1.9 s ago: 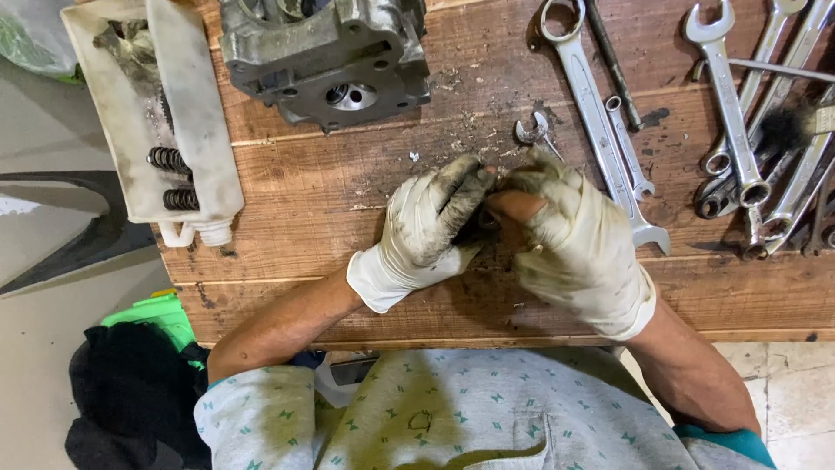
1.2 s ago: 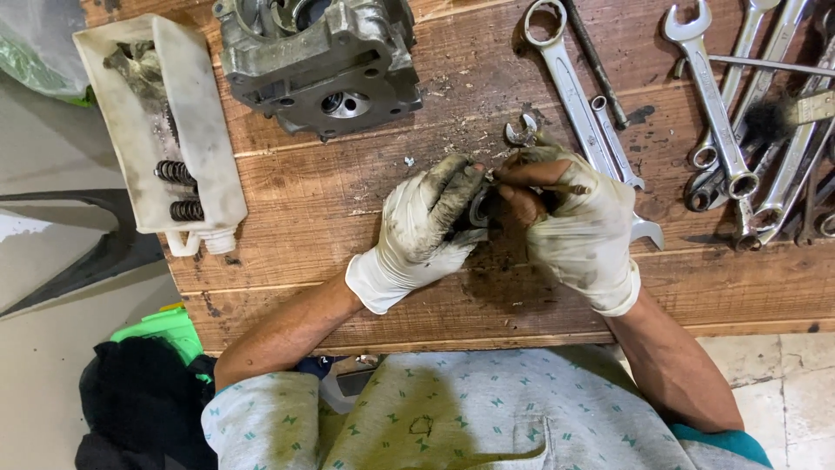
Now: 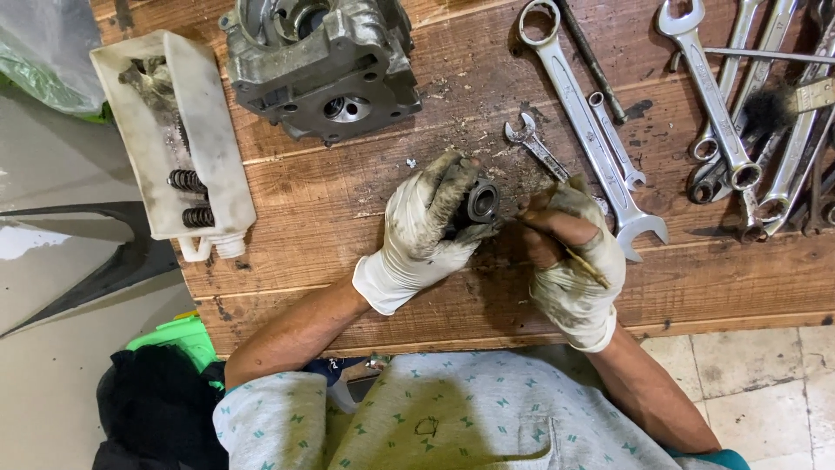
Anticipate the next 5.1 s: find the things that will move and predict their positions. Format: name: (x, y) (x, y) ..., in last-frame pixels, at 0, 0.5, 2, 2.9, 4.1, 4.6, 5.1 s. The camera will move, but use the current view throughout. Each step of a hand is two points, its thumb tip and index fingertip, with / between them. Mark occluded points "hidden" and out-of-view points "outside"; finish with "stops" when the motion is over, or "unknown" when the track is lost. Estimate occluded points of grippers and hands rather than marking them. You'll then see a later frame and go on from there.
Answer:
thin brass-handled scraper pick: (571, 256) (580, 258) (613, 284) (611, 264) (553, 218) (551, 212) (550, 205)
left hand: (490, 215)/(479, 166) (494, 209)/(476, 159) (489, 212)/(477, 167) (487, 212)/(474, 167) (484, 210)/(473, 163) (481, 208)/(477, 164) (469, 210)/(472, 165)
right hand: (526, 218)/(535, 203) (547, 222)/(545, 205) (583, 231)/(585, 211) (579, 224)/(588, 212) (523, 193)/(520, 175) (520, 221)/(509, 195) (504, 224)/(500, 202)

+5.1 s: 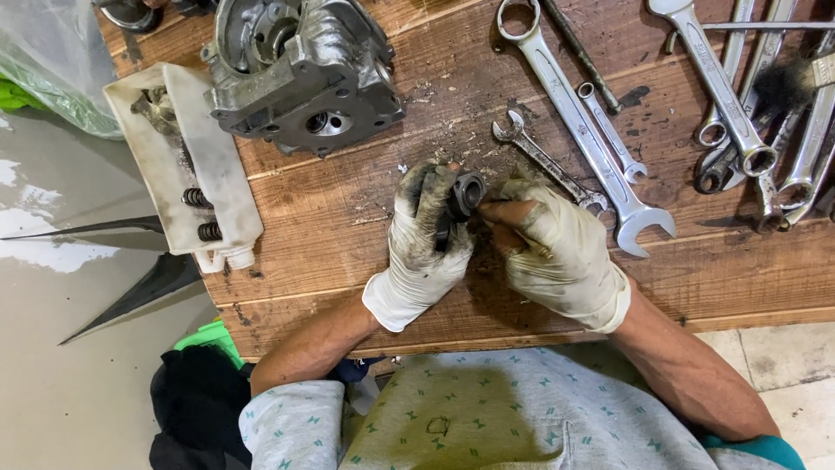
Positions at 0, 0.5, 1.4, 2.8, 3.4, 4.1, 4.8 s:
thin brass-handled scraper pick: (534, 206) (530, 200) (530, 196) (543, 174) (547, 186) (537, 199) (529, 221)
left hand: (457, 213)/(454, 169) (470, 212)/(464, 170) (469, 216)/(470, 176) (475, 215)/(472, 177) (466, 213)/(444, 164) (463, 206)/(437, 154) (462, 212)/(432, 163)
right hand: (493, 226)/(485, 205) (511, 190)/(506, 169) (512, 193)/(512, 173) (496, 192)/(502, 171) (503, 188)/(507, 166) (489, 182)/(491, 175) (498, 193)/(493, 189)

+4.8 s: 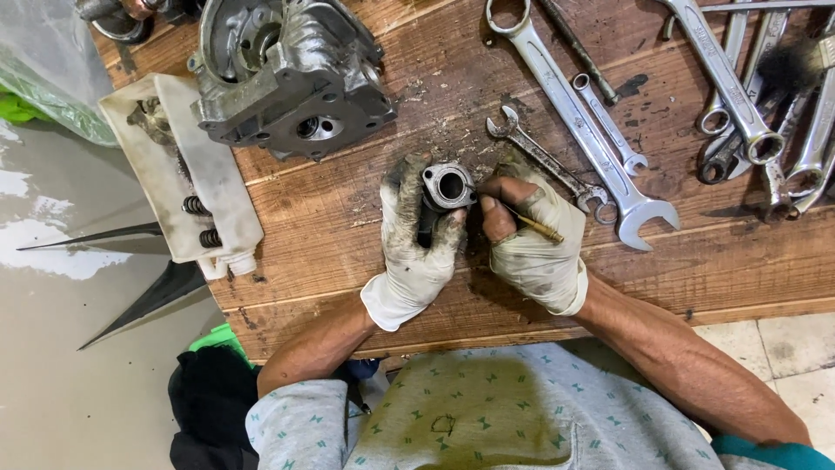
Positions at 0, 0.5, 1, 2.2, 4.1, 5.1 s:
black intake elbow pipe with metal flange: (445, 192) (443, 192) (439, 193) (442, 194) (462, 353) (454, 200)
thin brass-handled scraper pick: (524, 219) (517, 232) (515, 246) (515, 240) (562, 224) (553, 196)
left hand: (457, 212)/(423, 164) (458, 211)/(422, 164) (453, 208)/(417, 167) (454, 205)/(420, 163) (443, 374)/(472, 316) (466, 226)/(444, 156)
right hand: (491, 191)/(486, 188) (491, 203)/(486, 202) (484, 209)/(480, 207) (493, 200)/(488, 208) (516, 196)/(525, 177) (504, 184)/(515, 167)

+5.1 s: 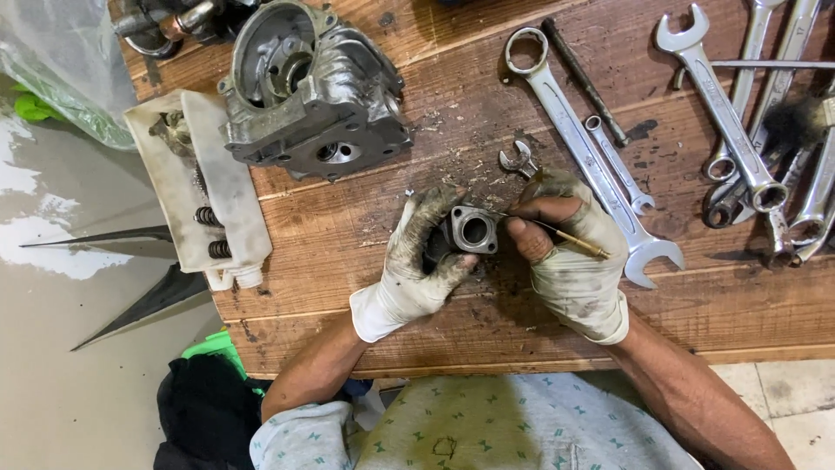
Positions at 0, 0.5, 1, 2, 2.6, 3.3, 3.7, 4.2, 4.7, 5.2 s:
black intake elbow pipe with metal flange: (465, 232) (455, 216) (450, 201) (448, 202) (443, 201) (442, 199) (443, 197) (449, 200) (451, 194) (448, 201)
thin brass-handled scraper pick: (561, 234) (579, 219) (570, 223) (565, 243) (509, 191) (503, 200) (507, 195) (531, 176) (517, 212) (539, 191)
left hand: (475, 258)/(457, 189) (468, 250)/(452, 177) (461, 234)/(432, 162) (457, 227)/(410, 160) (471, 222)/(438, 164) (462, 216)/(438, 166) (463, 216)/(442, 163) (474, 222)/(442, 165) (452, 222)/(446, 185) (426, 217)/(417, 194)
right hand: (513, 219)/(525, 204) (530, 193)/(539, 189) (519, 206)/(527, 202) (515, 221)/(520, 206) (468, 178)/(473, 174) (463, 182)/(465, 177) (465, 181)/(468, 181) (477, 162)/(481, 160) (476, 204)/(469, 194) (484, 177)/(488, 170)

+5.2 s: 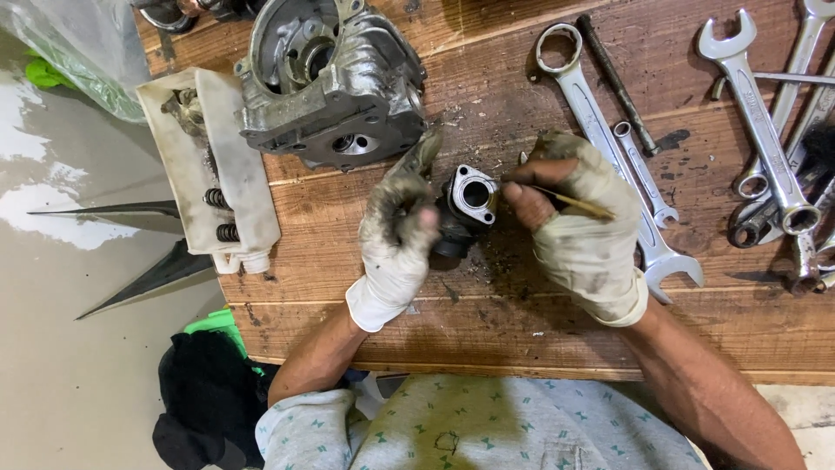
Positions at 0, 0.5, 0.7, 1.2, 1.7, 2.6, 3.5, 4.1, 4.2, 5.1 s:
black intake elbow pipe with metal flange: (467, 202) (463, 199) (464, 200) (462, 203) (463, 217) (467, 221) (476, 226) stops
thin brass-handled scraper pick: (564, 198) (534, 198) (535, 197) (533, 189) (535, 206) (538, 202) (554, 203) (560, 213) (559, 227) (557, 264)
left hand: (443, 217)/(435, 192) (486, 227)/(441, 156) (489, 226)/(448, 157) (488, 225)/(450, 162) (482, 236)/(449, 180) (483, 234)/(453, 186) (497, 249)/(460, 191) (500, 245)/(463, 189) (500, 247)/(463, 189) (494, 244)/(454, 187)
right hand: (507, 180)/(512, 173) (490, 177)/(495, 174) (487, 180)/(492, 179) (484, 180)/(488, 180) (487, 197)/(490, 190) (487, 206)/(494, 194) (504, 201)/(511, 191) (511, 211)/(521, 197) (517, 211)/(521, 203) (521, 235)/(528, 228)

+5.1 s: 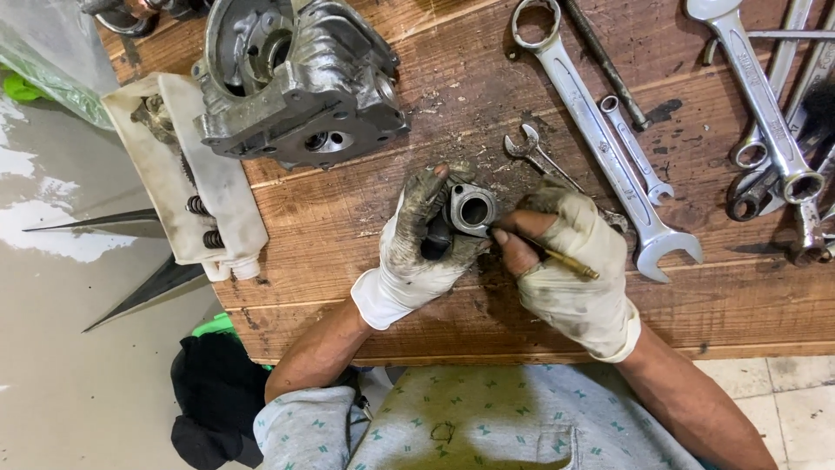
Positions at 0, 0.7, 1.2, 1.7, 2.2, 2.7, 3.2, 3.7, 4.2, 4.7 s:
thin brass-handled scraper pick: (548, 252) (550, 251) (575, 242) (571, 218) (594, 229) (577, 223) (577, 232) (572, 229) (572, 232) (577, 222)
left hand: (484, 233)/(437, 177) (482, 235)/(438, 178) (491, 234)/(441, 176) (487, 233)/(445, 166) (480, 233)/(445, 156) (485, 230)/(455, 150) stops
right hand: (509, 223)/(516, 216) (504, 224)/(506, 219) (519, 213)/(527, 208) (512, 215)/(513, 208) (530, 207)/(536, 197) (523, 206)/(524, 200) (520, 211)/(518, 205) (520, 211)/(518, 203) (521, 217)/(519, 208) (521, 198)/(521, 193)

